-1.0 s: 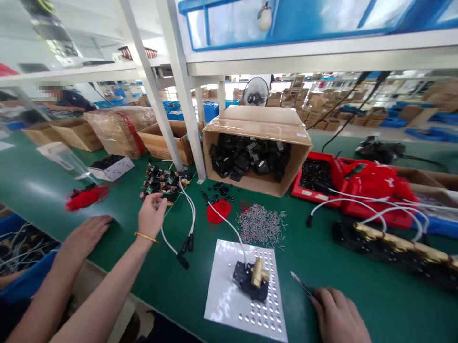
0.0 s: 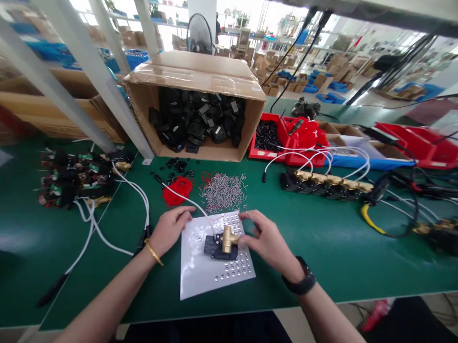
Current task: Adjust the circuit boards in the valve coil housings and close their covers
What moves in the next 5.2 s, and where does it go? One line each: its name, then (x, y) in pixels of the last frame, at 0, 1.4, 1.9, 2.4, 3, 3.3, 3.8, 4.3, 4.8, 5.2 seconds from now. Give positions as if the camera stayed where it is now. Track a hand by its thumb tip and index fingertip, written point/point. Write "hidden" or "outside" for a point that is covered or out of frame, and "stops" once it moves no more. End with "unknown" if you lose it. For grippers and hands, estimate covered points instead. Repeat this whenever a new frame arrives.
black valve with brass fitting and white cable: (222, 245) hidden hidden hidden (358, 197) stops
valve housing with circuit board and white cable: (89, 193) (89, 193) (74, 194) (129, 282) (186, 278) (183, 310) (195, 305) (212, 290) (212, 280) (212, 276)
metal tweezers: hidden hidden hidden hidden (231, 227) (224, 230) (260, 247) (255, 247) stops
left hand: (191, 212)/(197, 208) (155, 209)/(156, 205) (112, 182)/(85, 180) (168, 276)/(149, 233) (183, 276)/(190, 229) (206, 335)/(209, 240) (206, 323)/(213, 271) (218, 320)/(222, 245) stops

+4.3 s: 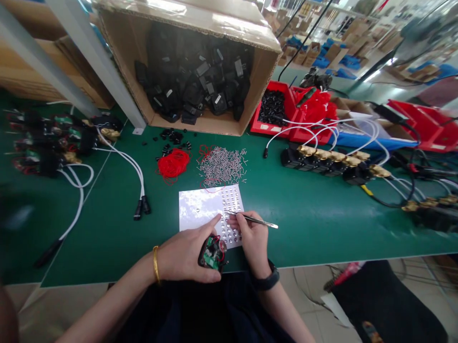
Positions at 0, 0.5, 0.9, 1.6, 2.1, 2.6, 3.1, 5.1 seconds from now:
valve housing with circuit board and white cable: (213, 253) (212, 247) (212, 243) (196, 213) (199, 216) (199, 214) (199, 214) hidden
metal tweezers: (252, 219) (251, 220) (252, 219) (242, 213) (234, 214) (237, 214) (236, 214) hidden
left hand: (216, 279)/(220, 216) (217, 278)/(222, 215) (217, 280)/(221, 216) (207, 227)/(194, 198) (211, 230)/(199, 201) stops
right hand: (237, 213)/(238, 218) (236, 215)/(237, 218) (236, 215)/(237, 221) (239, 211)/(238, 213) (224, 212)/(226, 213) (226, 211)/(227, 212) (224, 212)/(225, 213) (202, 102)/(206, 98)

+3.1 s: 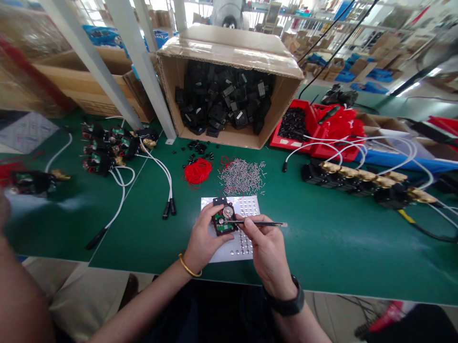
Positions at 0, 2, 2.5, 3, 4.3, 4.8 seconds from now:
metal tweezers: (258, 223) hidden hidden hidden (276, 248) (274, 246)
black plastic housing cover: hidden (228, 114) (294, 213) (273, 222) (281, 219) (281, 219)
right hand: (246, 219)/(246, 221) (228, 118)/(231, 115) (292, 216)/(299, 206) (268, 222)/(272, 210) (250, 238)/(251, 235) (250, 236)/(250, 236)

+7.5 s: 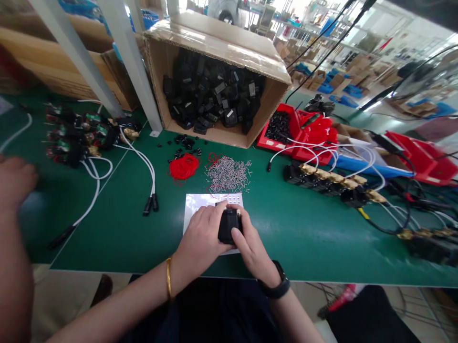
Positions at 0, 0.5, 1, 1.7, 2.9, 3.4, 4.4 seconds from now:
valve housing with circuit board and white cable: (225, 227) (214, 213) (219, 214) (220, 224) (221, 224) (224, 224) (229, 219)
metal tweezers: hidden (236, 217) hidden hidden (258, 244) (265, 246) (253, 266)
black plastic housing cover: (230, 226) (218, 216) (239, 217) (264, 218) (274, 212) stops
left hand: (233, 239)/(227, 202) (205, 212)/(214, 192) (224, 232)/(217, 195) (225, 244)/(222, 210) (226, 244)/(224, 211) (229, 241)/(224, 210) (236, 234)/(232, 206)
right hand: (235, 228)/(232, 206) (217, 225)/(217, 217) unknown

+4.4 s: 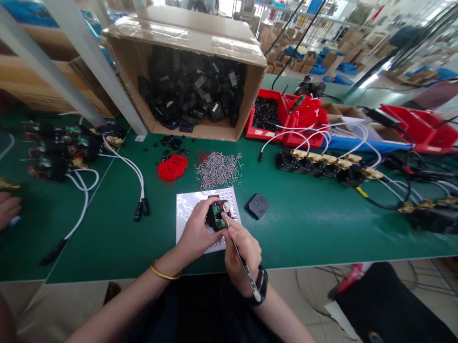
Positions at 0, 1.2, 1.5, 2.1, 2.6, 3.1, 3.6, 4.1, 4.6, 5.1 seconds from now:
valve housing with circuit board and white cable: (218, 214) (215, 212) (205, 207) (157, 216) (207, 256) (206, 253) (192, 216) (202, 216) stops
metal tweezers: (242, 259) (255, 200) (285, 225) (262, 224) (248, 223) (246, 222) (250, 222) (233, 213) stops
left hand: (227, 229)/(220, 202) (221, 226)/(223, 216) (207, 216)/(195, 195) (141, 206)/(160, 204) (212, 281)/(221, 224) (210, 276)/(218, 224) (201, 234)/(188, 200) (211, 236)/(197, 204) stops
right hand: (228, 238)/(224, 232) (238, 197)/(239, 202) (266, 215)/(262, 214) (212, 247)/(204, 241) (231, 218)/(232, 221) (232, 220)/(233, 224) (240, 219)/(242, 219) (225, 213)/(227, 215) (225, 209)/(228, 211) (222, 208)/(226, 211)

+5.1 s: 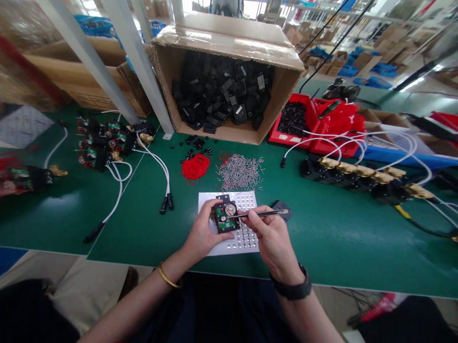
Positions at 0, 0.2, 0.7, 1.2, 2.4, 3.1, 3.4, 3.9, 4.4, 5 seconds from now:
valve housing with circuit board and white cable: (226, 216) (227, 216) (226, 216) (226, 215) (225, 210) (225, 207) (238, 220) (234, 219) (225, 212) (275, 208)
metal tweezers: (260, 214) (260, 214) (260, 214) (263, 221) (305, 211) hidden hidden hidden (248, 220) (308, 225)
black plastic housing cover: (281, 211) (281, 211) (281, 211) (281, 211) (281, 211) (273, 217) (263, 214) (239, 218) (228, 215) (279, 215)
left hand: (234, 236)/(222, 203) (234, 235)/(222, 202) (234, 235)/(222, 202) (233, 233)/(221, 201) (225, 222)/(225, 207) (235, 219)/(221, 194) (245, 236)/(238, 203) (239, 225)/(240, 198) (216, 205)/(225, 196) (184, 201)/(192, 208)
right hand: (250, 211)/(252, 215) (250, 211)/(252, 214) (250, 211)/(252, 214) (247, 218)/(246, 217) (299, 209)/(300, 206) (285, 217)/(271, 204) (269, 213)/(261, 202) (239, 226)/(241, 198) (231, 224)/(231, 219) (277, 228)/(276, 209)

